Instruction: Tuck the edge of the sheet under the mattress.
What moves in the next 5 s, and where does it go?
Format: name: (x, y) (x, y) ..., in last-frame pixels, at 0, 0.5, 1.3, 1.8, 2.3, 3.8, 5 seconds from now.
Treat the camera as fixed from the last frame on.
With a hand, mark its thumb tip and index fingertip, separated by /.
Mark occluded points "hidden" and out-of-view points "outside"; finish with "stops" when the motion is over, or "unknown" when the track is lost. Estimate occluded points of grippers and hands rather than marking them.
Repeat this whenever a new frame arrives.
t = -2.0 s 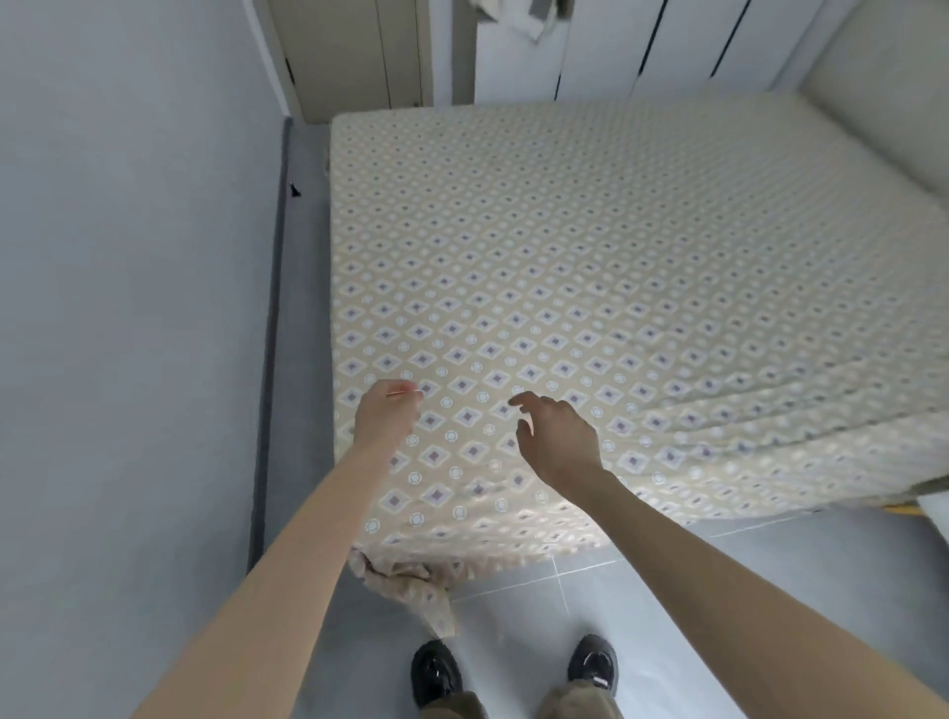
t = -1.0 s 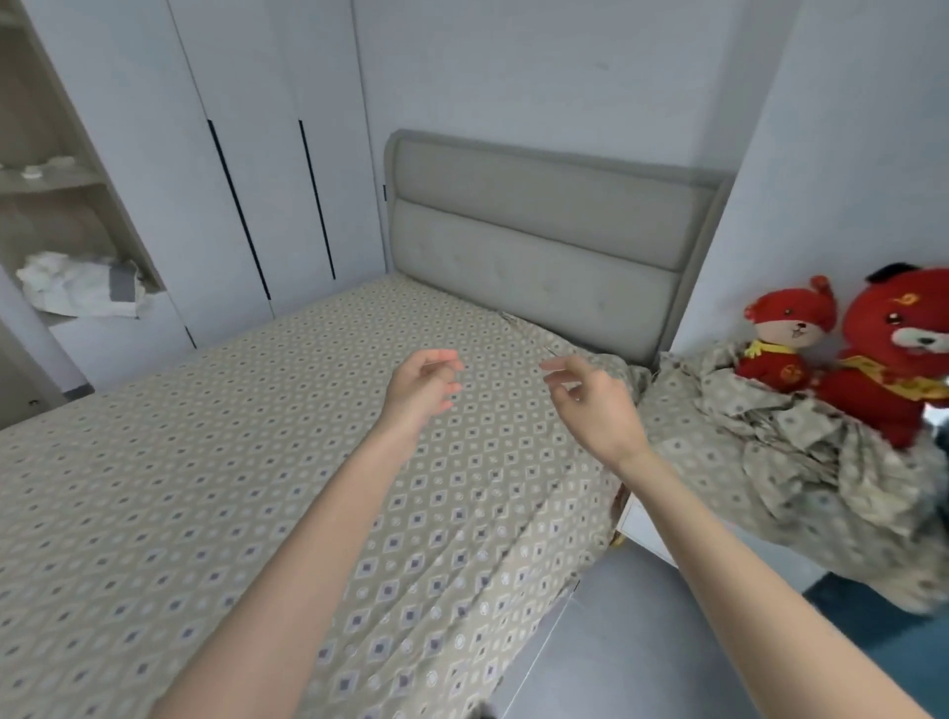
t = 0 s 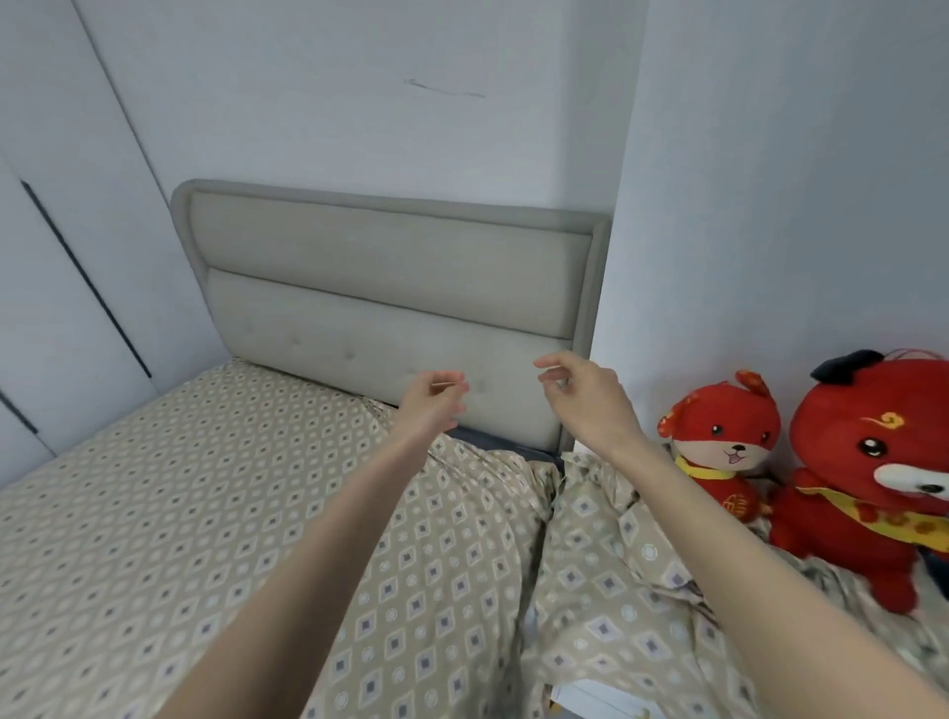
beige diamond-patterned bed sheet: (252, 549) (252, 549) (252, 549) (252, 549) (403, 486) (416, 485) (419, 488)
left hand: (463, 381)/(462, 375) (518, 347)/(519, 343) (523, 431)/(523, 427) (447, 448)/(451, 445) (433, 458)/(438, 459) (438, 466)/(452, 449) (447, 464)/(432, 440)
right hand: (548, 378)/(533, 364) (580, 342)/(567, 334) (550, 437)/(543, 427) (491, 464)/(488, 461) (483, 457)/(493, 445) (484, 469)/(492, 465) (488, 465)/(498, 468)

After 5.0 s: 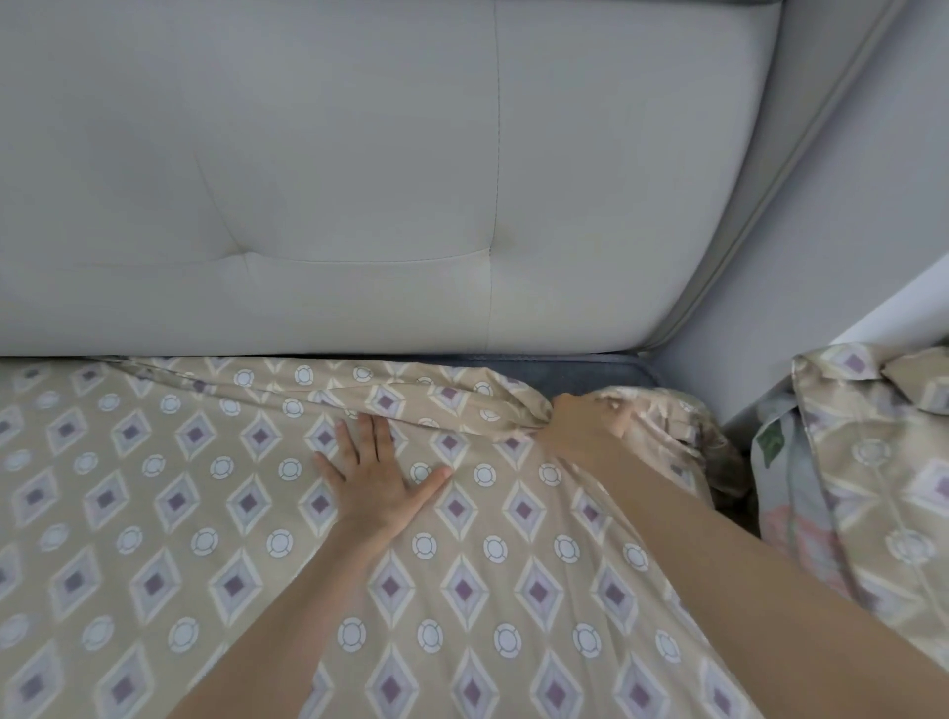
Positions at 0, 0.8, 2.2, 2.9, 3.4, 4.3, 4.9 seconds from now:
beige diamond-patterned bed sheet: (400, 549) (394, 533) (403, 508) (413, 507) (406, 505) (384, 513) (389, 515)
left hand: (448, 460)/(373, 410) (446, 460)/(375, 407) (411, 410)/(383, 370) (424, 402)/(397, 375) (423, 403)/(403, 365) (387, 393)/(335, 352) (399, 390)/(351, 351)
right hand: (545, 426)/(560, 422) (461, 417)/(467, 394) (519, 372)/(506, 364) (484, 438)/(458, 420) (473, 402)/(473, 360) (459, 399)/(470, 356) (454, 423)/(430, 371)

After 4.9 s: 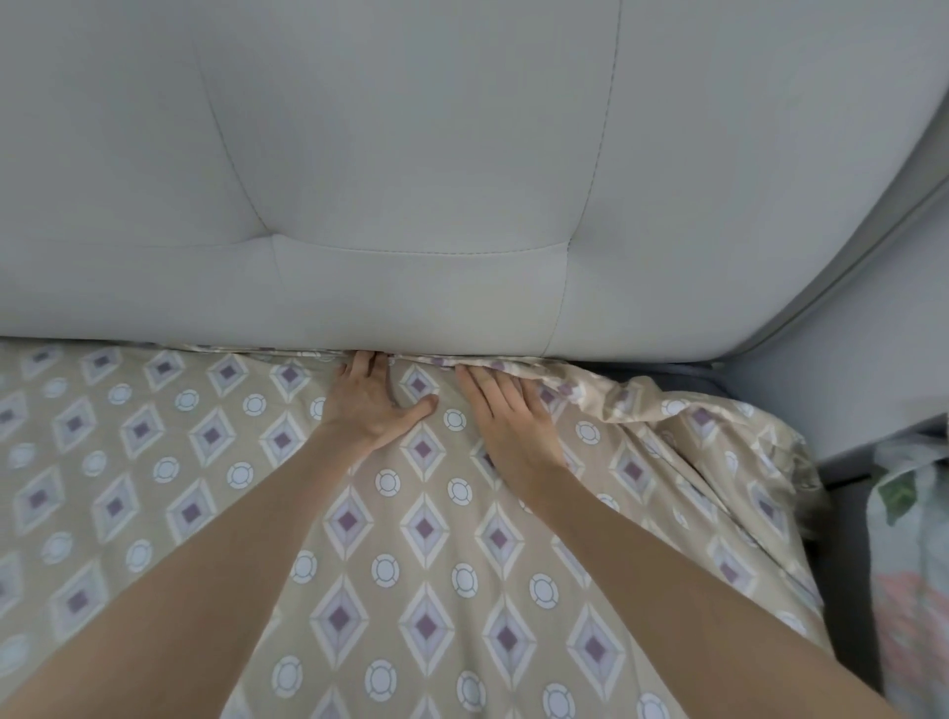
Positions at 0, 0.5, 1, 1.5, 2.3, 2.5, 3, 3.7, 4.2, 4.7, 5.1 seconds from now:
beige diamond-patterned bed sheet: (423, 534) (421, 529) (422, 527) (416, 531) (395, 523) (392, 527) (393, 528) (393, 523) (400, 520) (431, 553) (487, 571)
left hand: (440, 396)/(386, 347) (436, 393)/(389, 340) (440, 394)/(389, 347) (395, 372)/(385, 363) (337, 379)/(335, 362) (305, 374)/(287, 353) (315, 362)/(293, 364) (309, 363)/(303, 347) (355, 354)/(340, 356) (419, 418)/(406, 373) (528, 441)/(514, 392)
right hand: (500, 438)/(476, 375) (480, 400)/(468, 359) (479, 403)/(463, 365) (471, 399)/(437, 347) (468, 394)/(443, 355) (467, 399)/(442, 357) (468, 400)/(443, 358) (471, 397)/(446, 356) (471, 398)/(444, 362) (532, 437)/(524, 390) (729, 407)/(721, 393)

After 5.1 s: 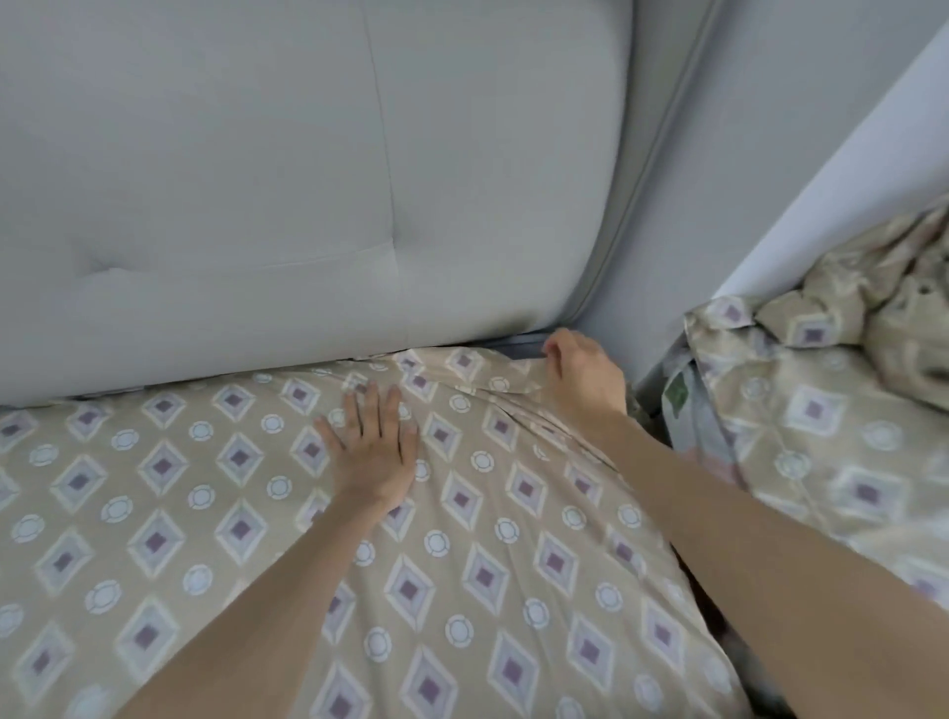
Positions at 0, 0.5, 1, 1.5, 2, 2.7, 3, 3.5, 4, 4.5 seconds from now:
beige diamond-patterned bed sheet: (385, 541) (411, 524) (418, 509) (421, 514) (424, 511) (434, 494) (435, 487) (430, 491) stops
left hand: (406, 420)/(388, 382) (440, 411)/(430, 373) (471, 396)/(472, 361) (475, 396)/(467, 360) (474, 395)/(466, 365) (484, 371)/(465, 381) (481, 370)/(466, 380) (467, 363)/(461, 375) (461, 370)/(467, 355) (477, 364)/(460, 356)
right hand: (554, 355)/(550, 347) (576, 356)/(582, 350) (558, 351)/(588, 324) (575, 364)/(574, 354) (583, 356)/(582, 351) (565, 349)/(577, 329) (553, 350)/(563, 310) (531, 377)/(524, 356) (526, 340)/(534, 343) (540, 361)/(535, 338)

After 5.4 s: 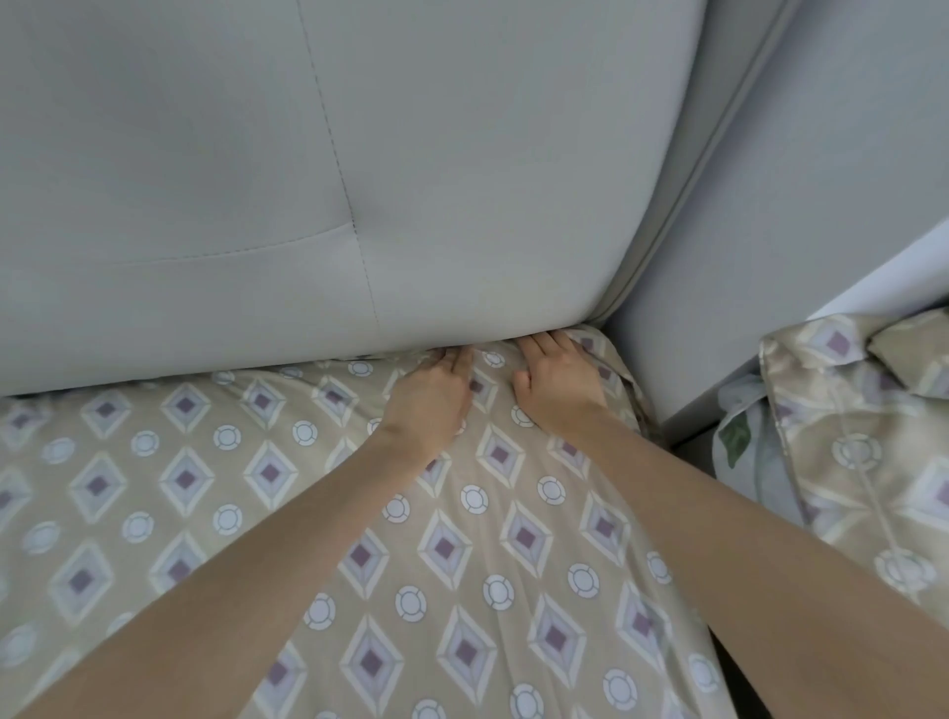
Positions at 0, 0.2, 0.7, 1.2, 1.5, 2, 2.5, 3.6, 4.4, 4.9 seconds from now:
beige diamond-patterned bed sheet: (400, 534) (392, 536) (401, 546) (385, 561) (361, 560) (318, 573) (288, 579) (377, 568) (439, 518) (429, 529)
left hand: (466, 372)/(462, 325) (447, 385)/(423, 352) (470, 377)/(439, 338) (436, 383)/(434, 342) (413, 385)/(398, 345) (350, 403)/(364, 359) (231, 433)/(222, 393) (464, 403)/(455, 358) (504, 384)/(503, 340) (503, 385)/(503, 335)
right hand: (522, 364)/(519, 345) (520, 352)/(521, 339) (551, 377)/(562, 353) (521, 373)/(519, 342) (498, 371)/(487, 353) (493, 371)/(483, 359) (392, 375)/(392, 382) (554, 409)/(589, 368) (619, 324)/(612, 324) (584, 341)/(578, 333)

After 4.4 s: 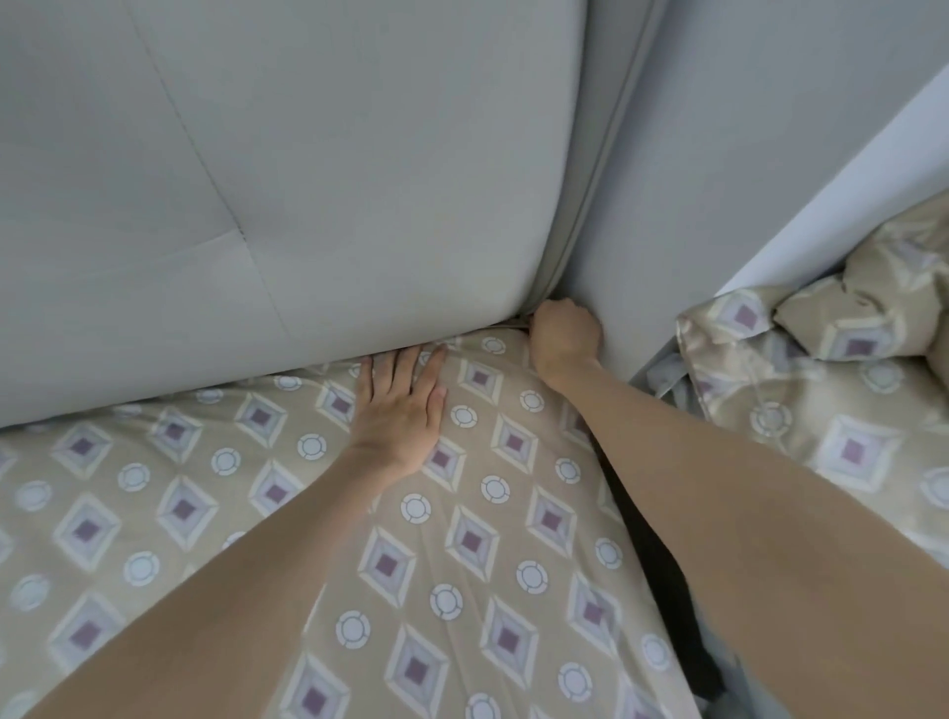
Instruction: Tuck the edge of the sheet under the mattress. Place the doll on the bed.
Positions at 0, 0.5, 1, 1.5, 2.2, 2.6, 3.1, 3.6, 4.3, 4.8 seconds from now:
beige diamond-patterned bed sheet: (378, 534) (369, 547) (359, 553) (356, 646) stops
left hand: (439, 385)/(436, 339) (437, 386)/(436, 335) (440, 382)/(436, 337) (452, 434)/(454, 395) unknown
right hand: (551, 313)/(546, 314) (518, 333)/(514, 325) (513, 332)/(518, 341) (587, 445)/(566, 425) unknown

